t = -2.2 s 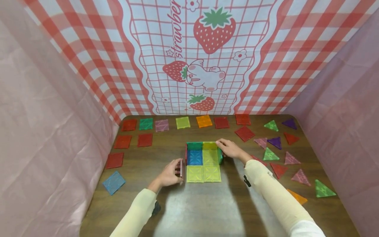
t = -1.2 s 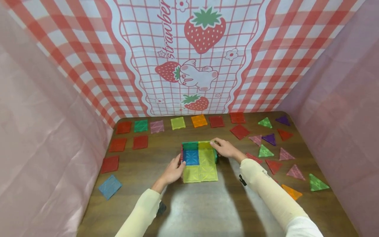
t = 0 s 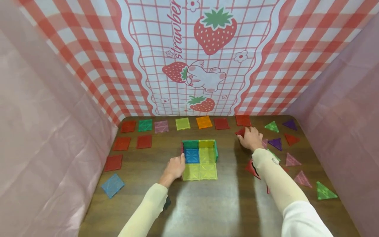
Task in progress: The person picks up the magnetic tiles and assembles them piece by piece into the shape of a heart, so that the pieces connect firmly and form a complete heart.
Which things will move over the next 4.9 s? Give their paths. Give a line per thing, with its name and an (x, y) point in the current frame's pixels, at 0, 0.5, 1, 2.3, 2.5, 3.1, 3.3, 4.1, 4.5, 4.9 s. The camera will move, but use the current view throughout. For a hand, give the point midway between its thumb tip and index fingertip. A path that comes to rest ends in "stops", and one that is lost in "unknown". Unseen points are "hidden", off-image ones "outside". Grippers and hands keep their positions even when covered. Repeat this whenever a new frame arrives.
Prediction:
multicolored magnetic tile box: (200, 159) (200, 159) (200, 160) (200, 160) (200, 160) (201, 160) (201, 160) (208, 158) stops
red square tile: (243, 134) (239, 136) (232, 144) (220, 170) (219, 170) (219, 174) stops
blue square tile: (113, 186) (113, 186) (113, 186) (113, 186) (113, 186) (113, 186) (113, 186) (116, 183) (130, 183) (171, 168)
left hand: (187, 160) (187, 160) (187, 160) (188, 159) (188, 159) (187, 158) (188, 156) (125, 180) (135, 179) (175, 165)
right hand: (244, 132) (240, 139) (234, 143) (221, 166) (221, 165) (208, 140) (209, 142) (225, 144) stops

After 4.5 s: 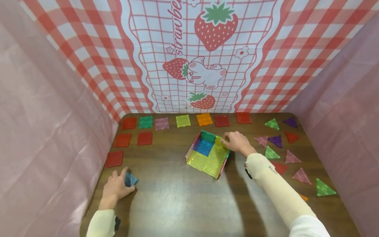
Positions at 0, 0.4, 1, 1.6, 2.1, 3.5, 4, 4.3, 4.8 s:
blue square tile: (130, 179) (171, 164) (189, 163) (194, 162) (192, 157) stops
red square tile: hidden hidden hidden hidden hidden (251, 160) (262, 158) (233, 142) (199, 169)
left hand: (135, 175) (176, 162) (194, 161) (197, 158) (195, 151) (193, 148) stops
right hand: (225, 141) (228, 142) (228, 142) (228, 144) (230, 146) (255, 161) (264, 156) (237, 142) (202, 166)

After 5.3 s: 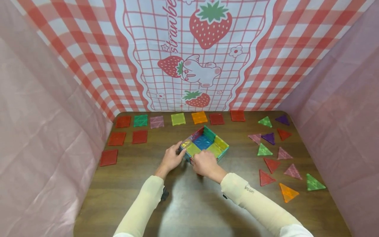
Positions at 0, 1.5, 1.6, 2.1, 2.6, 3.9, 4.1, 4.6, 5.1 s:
red square tile: (109, 157) (109, 157) (109, 157) (109, 157) (113, 155) (189, 129) (204, 132) (208, 135) (207, 135)
left hand: (187, 145) (188, 145) (188, 145) (175, 151) (119, 154) (191, 129) (206, 131) (212, 134) (211, 135)
right hand: (198, 163) (227, 142) stops

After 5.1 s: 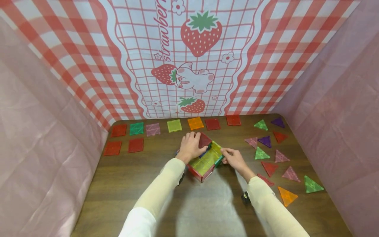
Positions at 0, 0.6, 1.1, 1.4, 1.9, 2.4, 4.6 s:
red square tile: (136, 145) (136, 145) (138, 144) (145, 149) (162, 148) (191, 150) (185, 149)
orange-red square tile: (113, 148) (113, 148) (113, 148) (113, 148) (113, 148) (113, 148) (124, 153)
left hand: (207, 140) (165, 134) (147, 151) (151, 152) (164, 149) (191, 153) (126, 155)
right hand: (224, 149) (224, 149) (225, 150) (225, 150) (224, 150) (225, 150) (224, 157)

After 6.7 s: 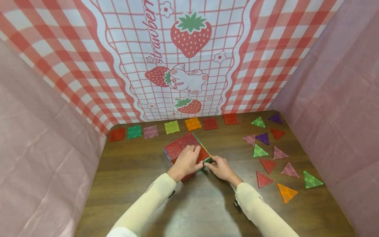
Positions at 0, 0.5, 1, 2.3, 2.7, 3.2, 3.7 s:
multicolored magnetic tile box: (187, 157) (189, 157) (184, 158) (179, 162) stops
orange-red square tile: (201, 154) (183, 148) stops
red square tile: (210, 124) (210, 124) (210, 124) (210, 134) (213, 142) (194, 154) (186, 164)
left hand: (204, 155) (192, 143) (171, 148) (167, 146) stops
right hand: (209, 160) (209, 160) (206, 152) (214, 136) (216, 142) (196, 155) (188, 166)

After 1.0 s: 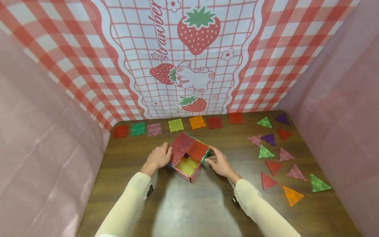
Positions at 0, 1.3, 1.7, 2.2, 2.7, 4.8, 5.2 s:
multicolored magnetic tile box: (188, 157) (183, 161) (183, 161) (183, 161) (182, 160) (133, 176) (134, 176)
blue square tile: (171, 166) (171, 166) (171, 166) (171, 166) (171, 166) (122, 199) (121, 197)
red square tile: (183, 176) (183, 176) (183, 176) (183, 176) (183, 176) (143, 193) (142, 192)
red square tile: (184, 142) (184, 142) (184, 142) (184, 142) (184, 142) (121, 167) (121, 166)
red square tile: (176, 155) (176, 155) (176, 155) (176, 155) (176, 155) (120, 186) (119, 184)
orange-red square tile: (197, 150) (197, 150) (197, 150) (197, 150) (197, 150) (139, 162) (141, 161)
red square tile: (214, 122) (214, 134) (218, 142) (199, 154) (190, 165) (141, 181) (141, 180)
left hand: (174, 147) (171, 144) (170, 144) (170, 143) (170, 143) (117, 171) (118, 171)
right hand: (210, 152) (219, 135) (221, 142) (200, 155) (192, 166) (155, 169) (230, 141)

